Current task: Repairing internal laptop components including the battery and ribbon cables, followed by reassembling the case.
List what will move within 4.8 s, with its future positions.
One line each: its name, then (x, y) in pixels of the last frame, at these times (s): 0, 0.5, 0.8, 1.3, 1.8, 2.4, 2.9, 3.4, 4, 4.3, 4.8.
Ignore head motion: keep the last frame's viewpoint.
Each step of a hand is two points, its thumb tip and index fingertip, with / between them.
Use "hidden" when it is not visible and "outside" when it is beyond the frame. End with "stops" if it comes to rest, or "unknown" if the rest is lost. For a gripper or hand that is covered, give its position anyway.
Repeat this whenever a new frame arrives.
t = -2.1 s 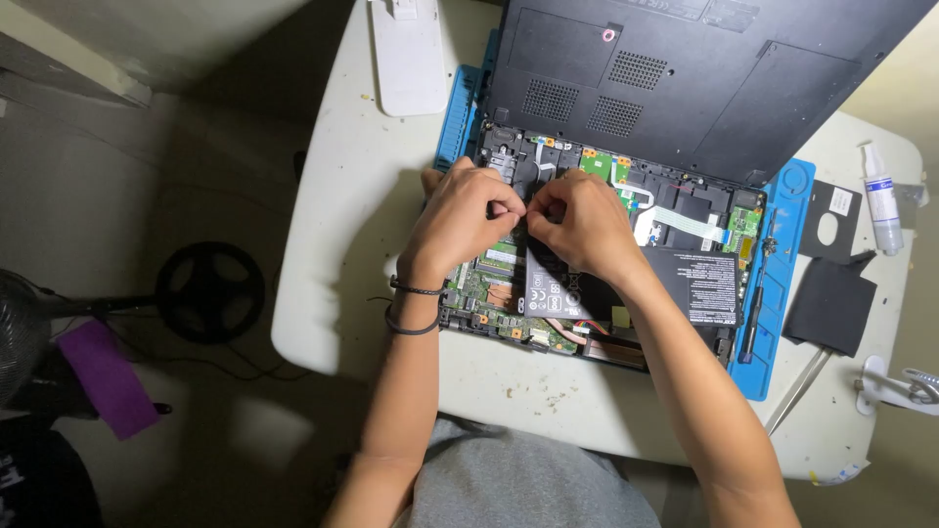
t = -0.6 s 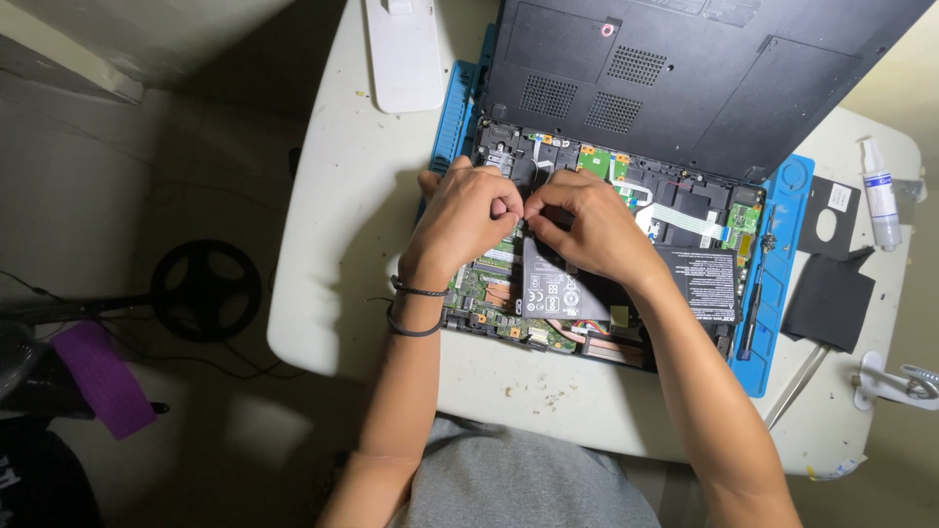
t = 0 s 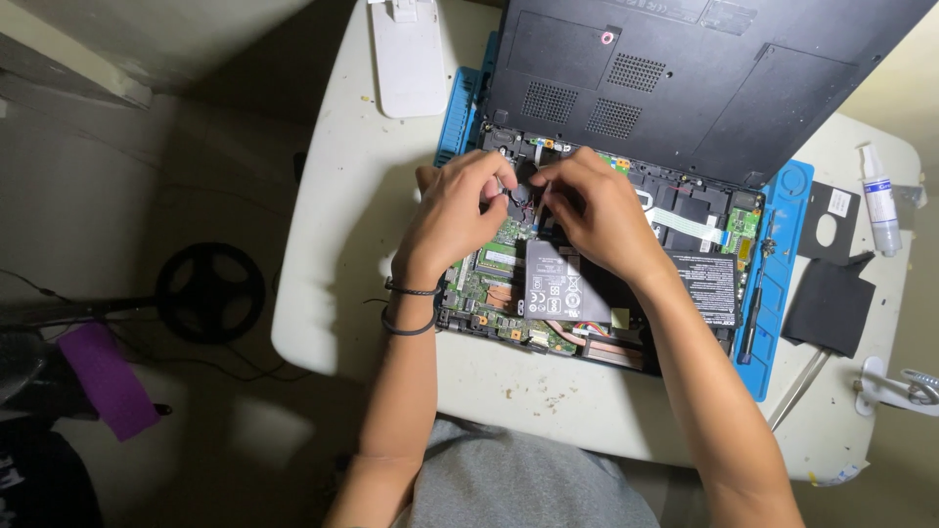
left hand: (500, 201)/(510, 192) (509, 195)/(523, 180) (510, 193)/(524, 177) (512, 191)/(524, 175) (510, 192)/(524, 178) (509, 194)/(524, 185) (509, 194)/(524, 182) (503, 189)/(521, 183) (497, 181)/(515, 185) (496, 182)/(507, 191) (495, 182)/(509, 189)
right hand: (543, 197)/(537, 185) (550, 201)/(542, 193) (561, 202)/(557, 195) (545, 206)/(545, 200) (543, 209)/(543, 206) (523, 218)/(527, 215) (525, 215)/(533, 213) (520, 211)/(528, 212) (523, 208)/(534, 209) stops

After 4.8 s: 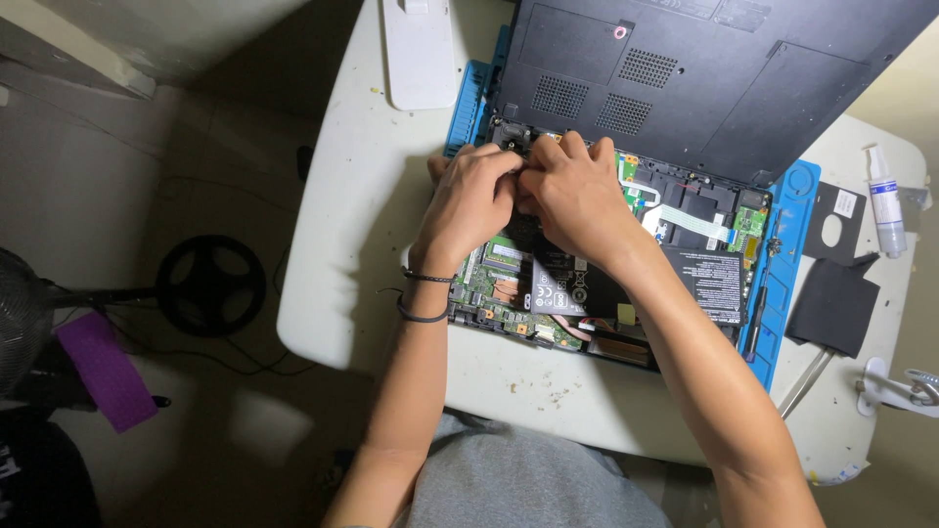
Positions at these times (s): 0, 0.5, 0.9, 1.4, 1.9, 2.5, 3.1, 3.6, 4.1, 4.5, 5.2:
left hand: (505, 176)/(518, 184) (508, 176)/(524, 180) (516, 184)/(529, 188) (511, 188)/(520, 190) (515, 188)/(530, 188) (515, 196)/(524, 200) (507, 181)/(521, 183) stops
right hand: (526, 202)/(540, 198) (530, 206)/(541, 206) (537, 188)/(545, 188) (540, 221)/(546, 213) (540, 193)/(545, 195) (538, 202)/(540, 197) (527, 205)/(529, 191) (530, 194)/(536, 195) (529, 207)/(537, 207) stops

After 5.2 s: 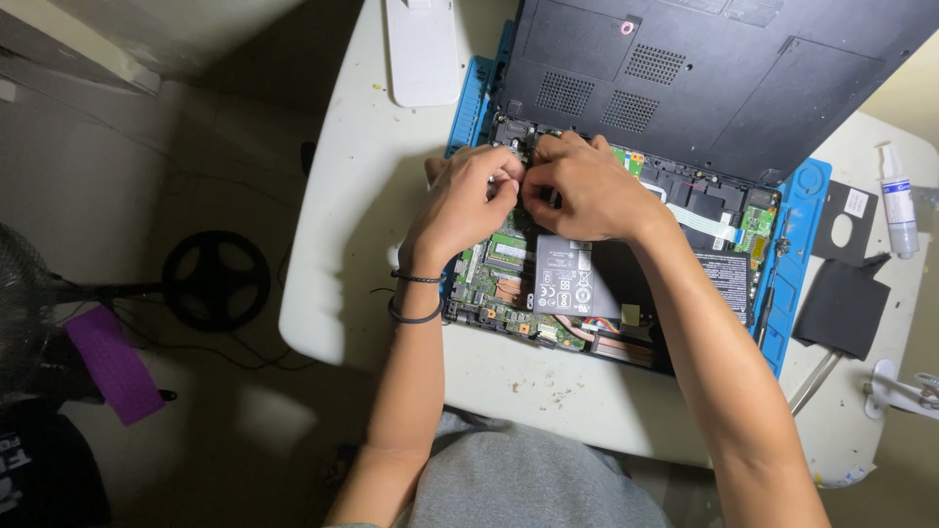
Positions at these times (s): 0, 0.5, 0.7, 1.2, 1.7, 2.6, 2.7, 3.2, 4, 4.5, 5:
black laptop battery: (631, 283) (631, 283) (631, 283) (631, 283) (631, 283) (631, 283) (631, 283) (666, 286) (686, 250) (664, 200) (665, 190)
left hand: (510, 182)/(521, 184) (507, 181)/(521, 172) (509, 182)/(525, 168) (505, 181)/(522, 171) (508, 194)/(522, 172) (519, 184)/(533, 176) (525, 187)/(538, 173) (534, 195)/(542, 180) (528, 193)/(538, 178) (511, 193)/(527, 178) (532, 192)/(546, 145)
right hand: (531, 208)/(538, 209) (533, 202)/(538, 206) (528, 200)/(535, 201) (536, 205)/(539, 208) (530, 208)/(536, 213) (551, 183)/(548, 181) (559, 181)/(546, 181) (658, 328)/(660, 246) (680, 299)/(694, 239) (656, 249)/(667, 190) (647, 241)/(658, 188)

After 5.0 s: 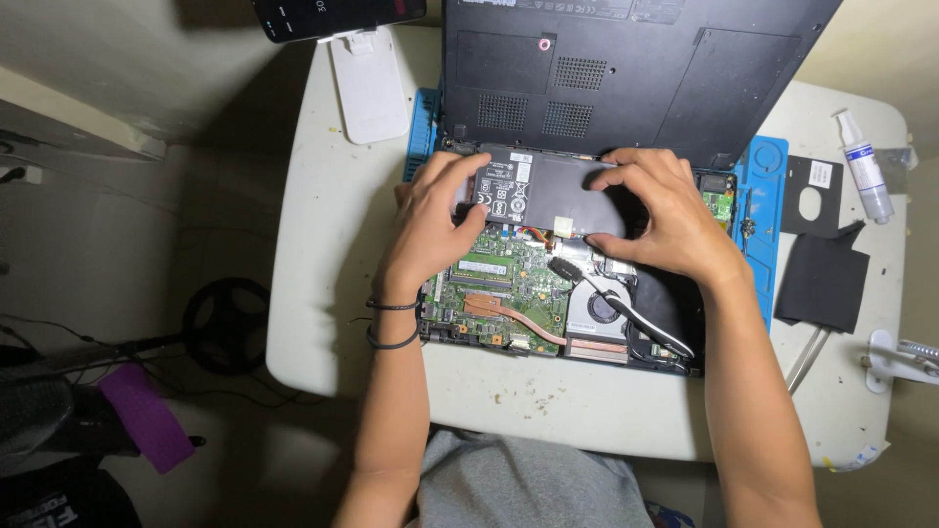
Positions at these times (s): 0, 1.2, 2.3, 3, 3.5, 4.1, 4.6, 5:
left hand: (480, 208)/(487, 163) (473, 212)/(490, 194) (488, 223)/(494, 190) (481, 210)/(503, 176) (465, 195)/(491, 149) (489, 213)/(504, 195) (509, 242)/(508, 245) (510, 245)/(512, 247)
right hand: (600, 240)/(598, 189) (616, 242)/(624, 179) (686, 251)/(687, 214) (528, 242)/(527, 230) (539, 228)/(536, 228) (543, 235)/(537, 238) (541, 243)/(540, 242) (553, 252)/(544, 245)

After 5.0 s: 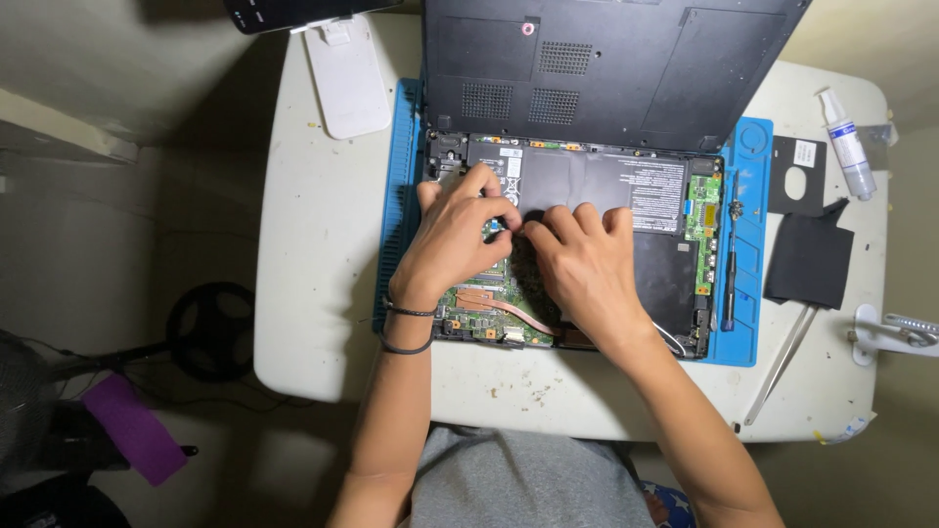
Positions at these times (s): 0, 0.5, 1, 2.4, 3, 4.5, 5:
precision screwdriver: (731, 271) (731, 271) (731, 271) (644, 246) (597, 232) (602, 229) (606, 233)
left hand: (503, 236)/(504, 238) (502, 238)/(510, 239) (503, 237)/(510, 242) (532, 219)/(537, 165) (526, 219)/(536, 216) (532, 224)/(531, 228) (533, 238)/(542, 227)
right hand: (546, 242)/(537, 235) (543, 239)/(541, 238) (543, 239)/(537, 237) (654, 255)/(654, 248) (601, 236)/(592, 221) (604, 233)/(600, 226) (609, 234)/(603, 228)

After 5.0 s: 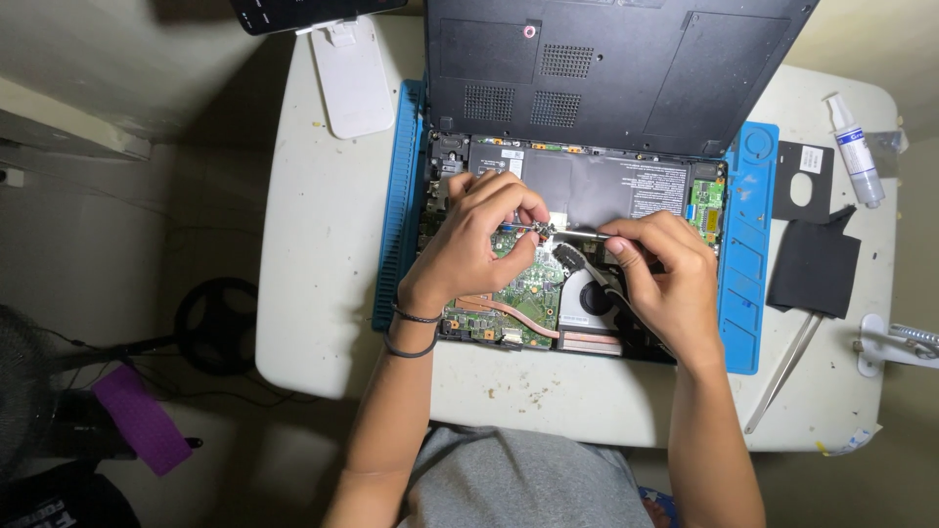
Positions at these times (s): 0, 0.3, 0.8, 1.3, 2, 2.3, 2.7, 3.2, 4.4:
precision screwdriver: (605, 236) (604, 239) (603, 241) (609, 236) (609, 233) (637, 226) (637, 228) (623, 229) (490, 202)
left hand: (532, 239)/(540, 229) (534, 237)/(542, 227) (545, 234)/(546, 230) (551, 214)/(556, 221) (502, 185)/(498, 191) (515, 186)/(496, 184) (514, 189)/(504, 192) (467, 198)/(480, 173) (450, 207)/(459, 201)
right hand: (607, 236)/(601, 231) (609, 238)/(601, 235) (608, 239)/(601, 238) (621, 238)/(620, 240) (628, 245)/(619, 227) (667, 236)/(652, 221) (675, 238)/(657, 225) (665, 236)/(647, 221) (537, 203)/(519, 193)

